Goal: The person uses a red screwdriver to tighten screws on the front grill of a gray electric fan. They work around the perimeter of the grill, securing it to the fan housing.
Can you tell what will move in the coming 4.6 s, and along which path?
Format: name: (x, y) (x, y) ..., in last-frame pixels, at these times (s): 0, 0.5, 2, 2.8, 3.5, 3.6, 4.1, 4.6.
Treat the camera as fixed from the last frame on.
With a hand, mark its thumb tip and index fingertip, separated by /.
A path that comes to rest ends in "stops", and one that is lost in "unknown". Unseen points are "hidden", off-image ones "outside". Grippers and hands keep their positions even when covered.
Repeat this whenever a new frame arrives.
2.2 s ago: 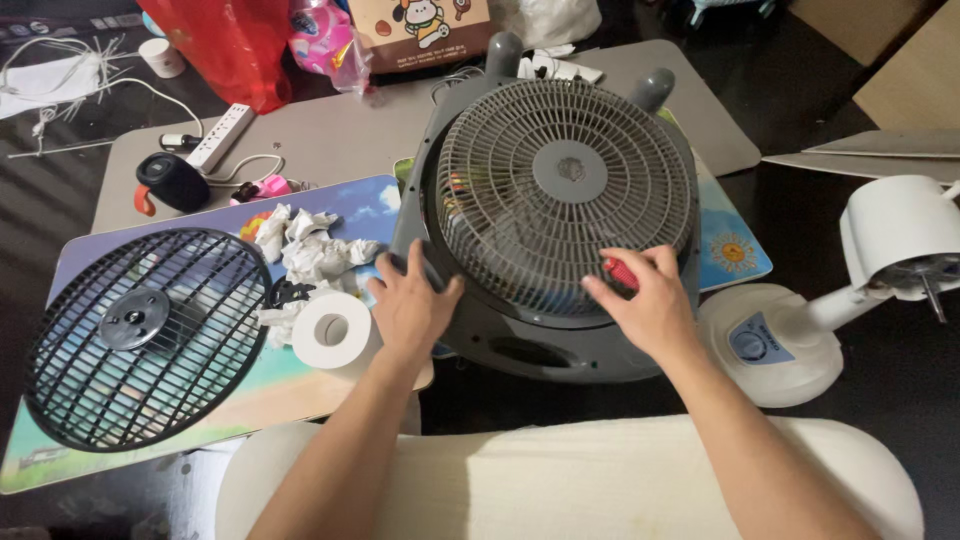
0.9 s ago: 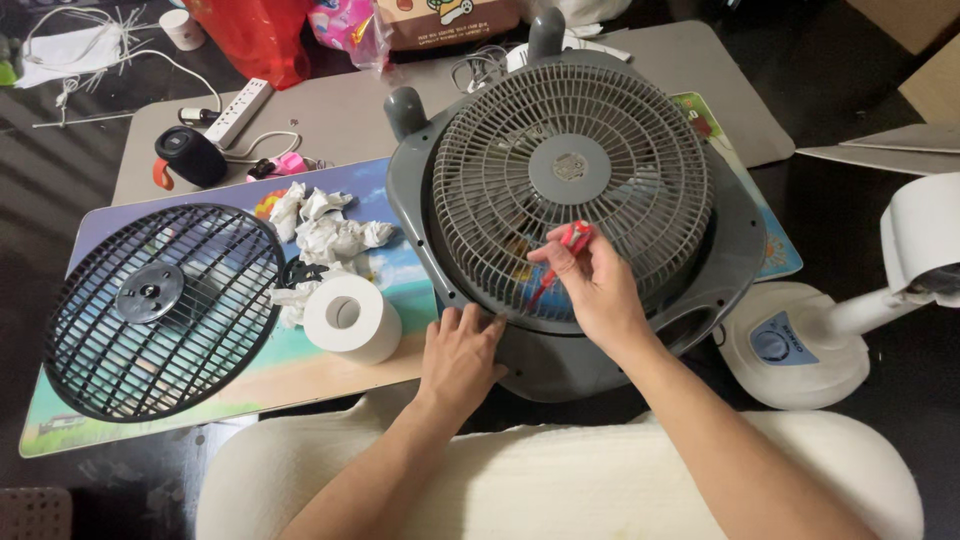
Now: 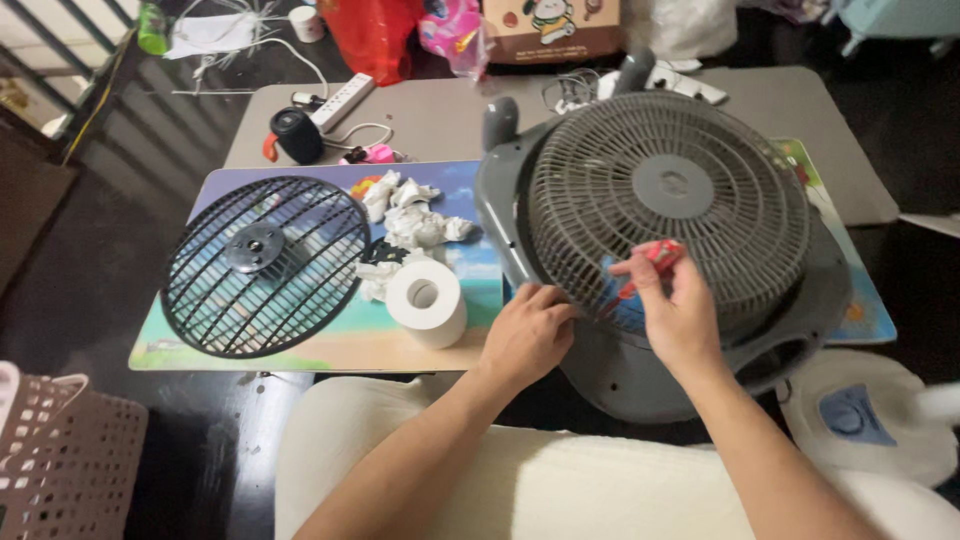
gray electric box fan: (663, 225) (624, 216) (624, 216) (693, 223) (688, 221) stops
red screwdriver: (650, 266) (515, 187) (596, 212) (676, 277) (666, 282) (675, 277) stops
left hand: (568, 326)/(577, 313) (458, 222)/(466, 204) (507, 224)/(495, 231) (597, 301)/(593, 290) (592, 312)/(586, 300) stops
right hand: (636, 255)/(634, 257) (491, 184)/(501, 181) (579, 219)/(588, 201) (652, 287)/(666, 267) (649, 296)/(654, 272) (658, 288)/(665, 266) (663, 289)/(674, 265) (658, 293)/(667, 269)

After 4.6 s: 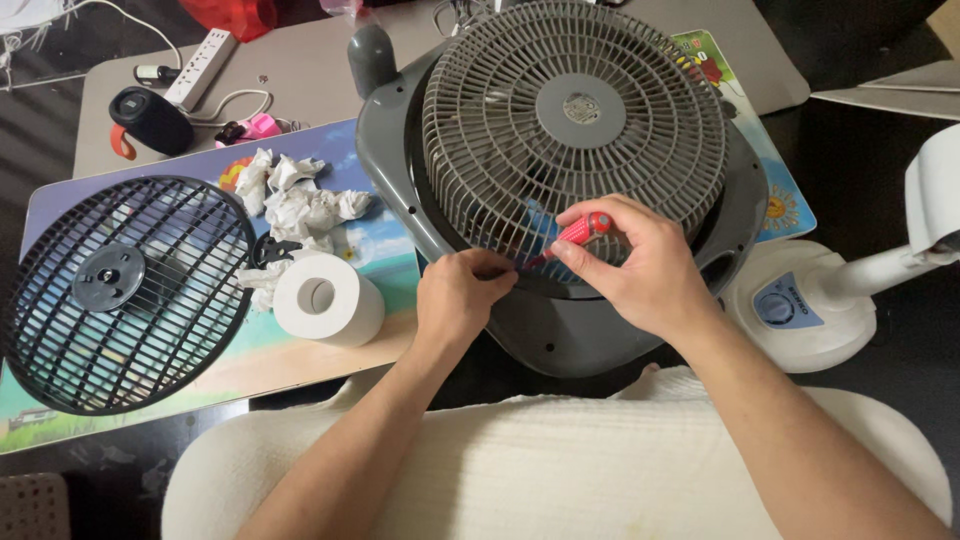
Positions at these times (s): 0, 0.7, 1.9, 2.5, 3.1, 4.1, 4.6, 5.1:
red screwdriver: (576, 233) (539, 264) (548, 272) (553, 282) (533, 284) (551, 267) stops
left hand: (510, 277)/(505, 265) (492, 307)/(505, 288) (503, 296)/(500, 288) (502, 291)/(492, 292) (499, 291)/(489, 292) (504, 292)/(493, 287) stops
right hand: (559, 251)/(566, 220) (530, 287)/(525, 258) (539, 293)/(534, 269) (544, 296)/(540, 279) (542, 298)/(534, 287) (540, 285)/(544, 264) stops

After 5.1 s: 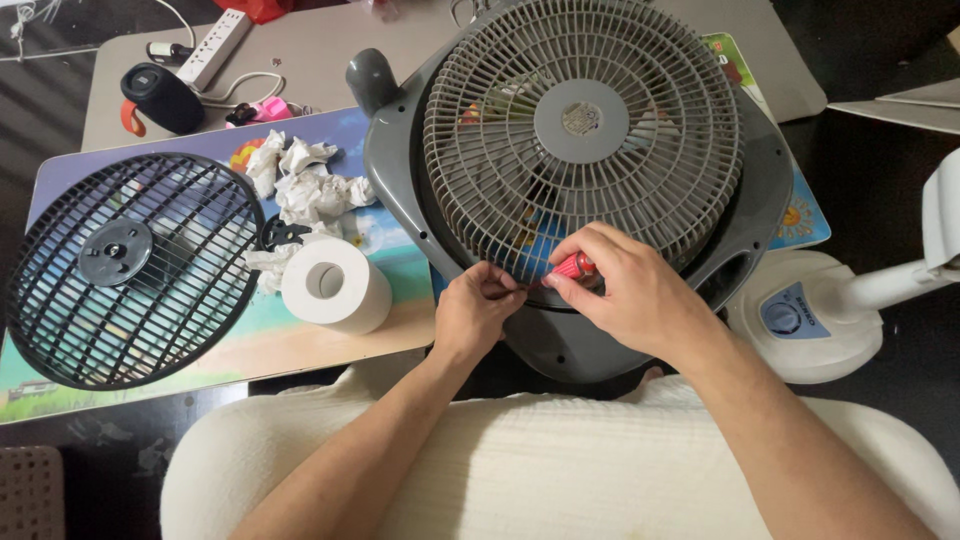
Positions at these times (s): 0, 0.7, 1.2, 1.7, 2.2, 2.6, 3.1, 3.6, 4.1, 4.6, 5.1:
red screwdriver: (570, 267) (567, 265) (566, 268) (570, 265) (588, 257) (615, 304) (604, 305) (599, 307) (590, 302) (575, 298) (581, 292)
right hand: (553, 284)/(562, 263) (553, 281)/(561, 261) (553, 286)/(560, 263) (557, 282)/(566, 261) (567, 271)/(572, 258) (578, 305)/(583, 291) (574, 307)/(583, 291) (571, 309)/(580, 290) (565, 306)/(573, 291) (551, 307)/(561, 289) (558, 301)/(568, 284)

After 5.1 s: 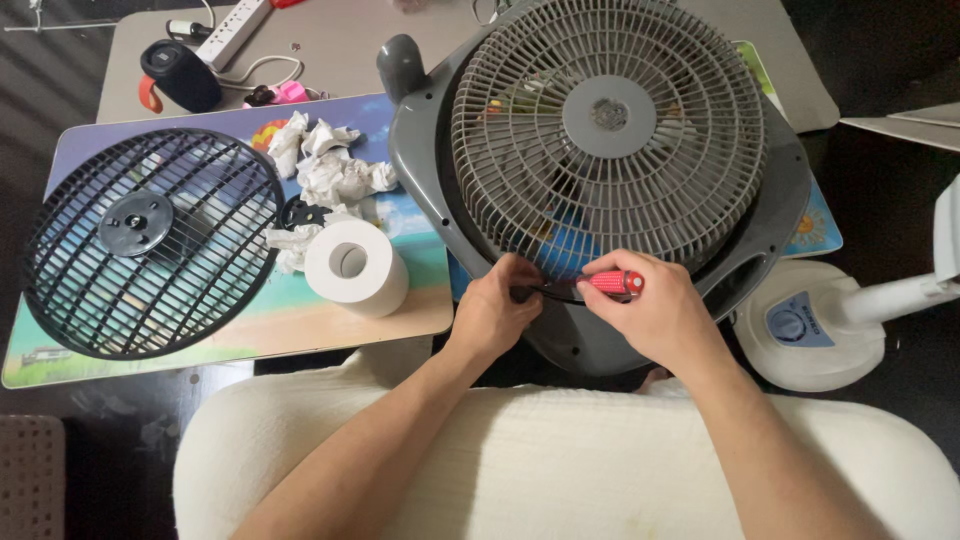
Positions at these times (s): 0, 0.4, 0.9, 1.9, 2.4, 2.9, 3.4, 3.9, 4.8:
red screwdriver: (606, 282) (608, 282) (607, 284) (605, 284) (602, 285) (601, 281) (600, 281) (590, 283) (576, 283)

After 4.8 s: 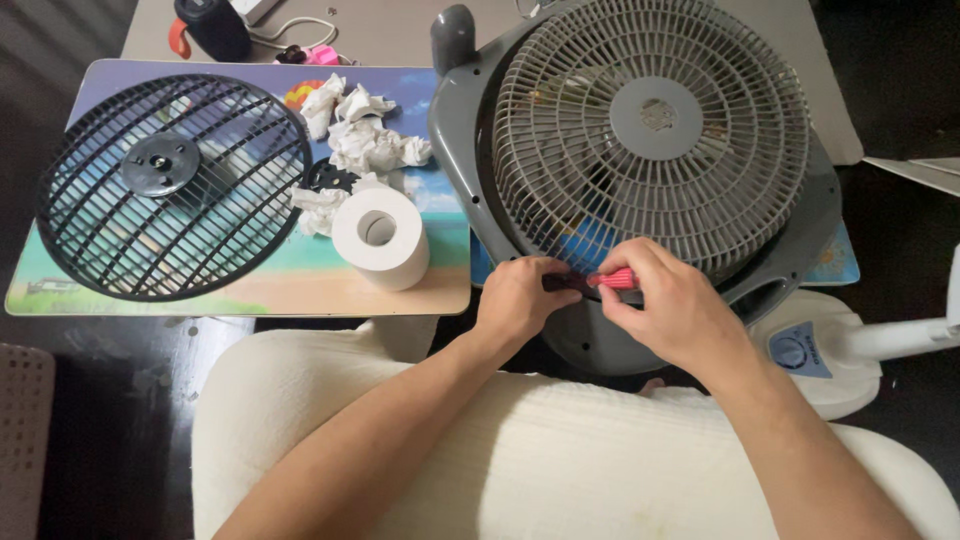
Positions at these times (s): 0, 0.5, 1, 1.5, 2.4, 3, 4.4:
left hand: (577, 297)/(563, 272) (576, 298)/(563, 273) (576, 298)/(563, 274) (575, 297)/(567, 274) (559, 276)/(555, 276) stops
right hand: (603, 293)/(612, 270) (611, 286)/(621, 264) (608, 280)/(617, 259) (613, 280)/(623, 258) (608, 279)/(619, 255) (600, 284)/(601, 268) (634, 288)/(630, 275)

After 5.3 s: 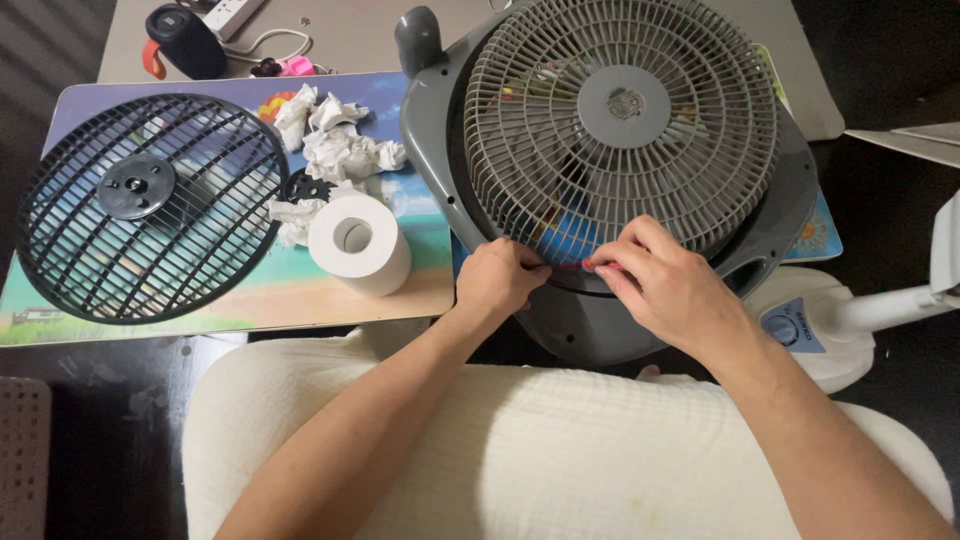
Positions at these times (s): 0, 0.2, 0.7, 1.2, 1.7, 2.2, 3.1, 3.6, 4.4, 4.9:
red screwdriver: (595, 266) (594, 264) (563, 252) (563, 244) (565, 260) (592, 257) (621, 188) (638, 168) (783, 165) (781, 162)
left hand: (547, 270)/(541, 271) (546, 267)/(539, 271) (532, 264)/(526, 270) (529, 263)/(526, 269) (529, 262)/(526, 268) (533, 296)/(527, 271) (530, 314)/(501, 247) (525, 322)/(452, 229) (484, 178)/(462, 172) (483, 177)/(458, 166)
right hand: (600, 275)/(600, 261) (597, 270)/(596, 260) (564, 258)/(567, 248) (558, 251)/(562, 240) (560, 269)/(560, 256) (590, 268)/(587, 252) (599, 199)/(620, 173) (611, 177)/(625, 156) (724, 169)/(746, 134) (725, 161)/(753, 129)

